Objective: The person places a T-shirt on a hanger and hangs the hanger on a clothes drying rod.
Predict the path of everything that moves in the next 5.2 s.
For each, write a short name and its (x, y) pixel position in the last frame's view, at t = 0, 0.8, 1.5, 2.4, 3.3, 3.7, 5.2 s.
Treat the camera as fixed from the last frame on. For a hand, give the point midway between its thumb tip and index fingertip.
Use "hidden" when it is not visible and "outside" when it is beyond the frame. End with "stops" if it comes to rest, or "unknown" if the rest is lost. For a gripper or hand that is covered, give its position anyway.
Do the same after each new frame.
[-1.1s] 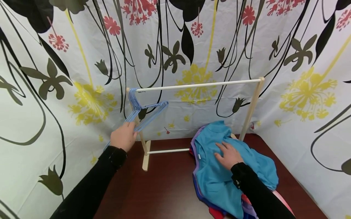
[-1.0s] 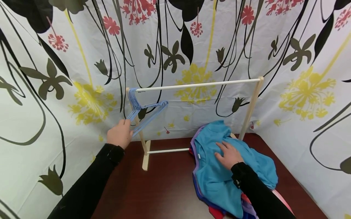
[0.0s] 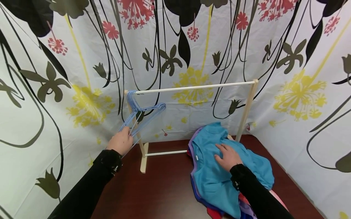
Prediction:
light blue wire hanger: (138, 123) (144, 117) (146, 134) (169, 150) (170, 151) (171, 151) (174, 153)
left hand: (131, 136) (136, 137) (146, 146) (156, 174) (160, 174) (161, 175) (163, 176)
right hand: (219, 151) (220, 152) (220, 155) (213, 152) (196, 142) (198, 144) (206, 134)

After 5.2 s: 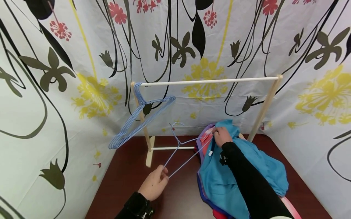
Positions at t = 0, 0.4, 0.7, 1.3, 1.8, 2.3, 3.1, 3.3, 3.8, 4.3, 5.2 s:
light blue wire hanger: (183, 152) (185, 153) (186, 152) (195, 148) (202, 144) (205, 144) (207, 142) (208, 142) (211, 145) (213, 143) (222, 142)
left hand: (170, 176) (170, 177) (173, 177) (183, 172) (192, 167) (195, 165) (198, 163) (200, 163) (197, 160) (201, 172) (198, 176)
right hand: (218, 132) (222, 130) (220, 130) (215, 133) (214, 133) (212, 133) (210, 133) (209, 135) (212, 133) (216, 130) (226, 127)

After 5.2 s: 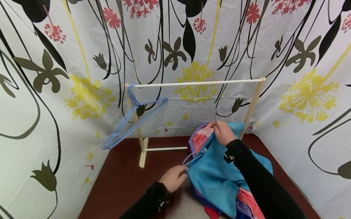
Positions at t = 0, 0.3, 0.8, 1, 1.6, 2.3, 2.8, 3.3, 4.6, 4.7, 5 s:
left hand: (190, 173) (187, 172) (191, 163) (193, 160) (201, 153) (197, 163) (196, 161) (194, 164) (191, 167) stops
right hand: (215, 126) (217, 127) (214, 129) (212, 130) (206, 135) (211, 132) (221, 127) (229, 128) (229, 130) (227, 131) (230, 130)

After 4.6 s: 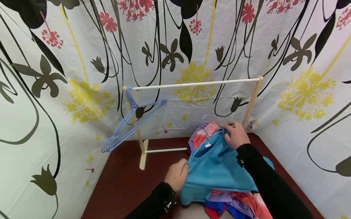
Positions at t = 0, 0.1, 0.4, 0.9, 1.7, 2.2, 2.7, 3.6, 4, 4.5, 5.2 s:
light blue wire hanger: (210, 144) (210, 143) (208, 141) (212, 140) (218, 140) (227, 133) (239, 118) (248, 113) (250, 116) (246, 115) (248, 112)
turquoise T-shirt: (221, 167) (221, 167) (219, 168) (221, 168) (230, 170) (237, 164) (247, 158) (251, 154) (252, 158) stops
left hand: (190, 167) (190, 167) (190, 167) (190, 171) (202, 177) (218, 169) (236, 151) (251, 139) (256, 146) (244, 151) (205, 162)
right hand: (227, 130) (225, 131) (229, 129) (231, 126) (227, 128) (234, 114) (242, 98) (251, 98) (252, 104) (257, 108) (222, 122)

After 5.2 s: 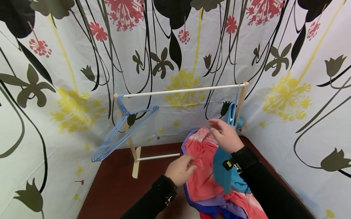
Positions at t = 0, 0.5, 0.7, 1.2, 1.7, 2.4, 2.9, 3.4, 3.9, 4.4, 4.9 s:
light blue wire hanger: hidden hidden hidden hidden hidden hidden (129, 127) (134, 120) (136, 128) (152, 145) (159, 151)
left hand: (198, 164) (164, 161) (153, 161) (124, 138) (111, 138) (115, 142) (124, 142) (126, 139) (135, 148) (145, 166) (151, 175)
right hand: (212, 125) (207, 143) (207, 146) (207, 150) (210, 151) (210, 153) (209, 156) (210, 158) (209, 160) (206, 160) (195, 149)

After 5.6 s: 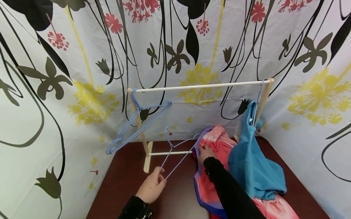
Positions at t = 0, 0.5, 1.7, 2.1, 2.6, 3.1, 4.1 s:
light blue wire hanger: (175, 154) (179, 154) (193, 158) (195, 158) (197, 157) (203, 151) (207, 152)
left hand: (167, 177) (169, 178) (182, 182) (185, 182) (188, 179) (194, 173) (202, 172)
right hand: (201, 152) (212, 140) (215, 136) (216, 138) (214, 141) (207, 141) (208, 143)

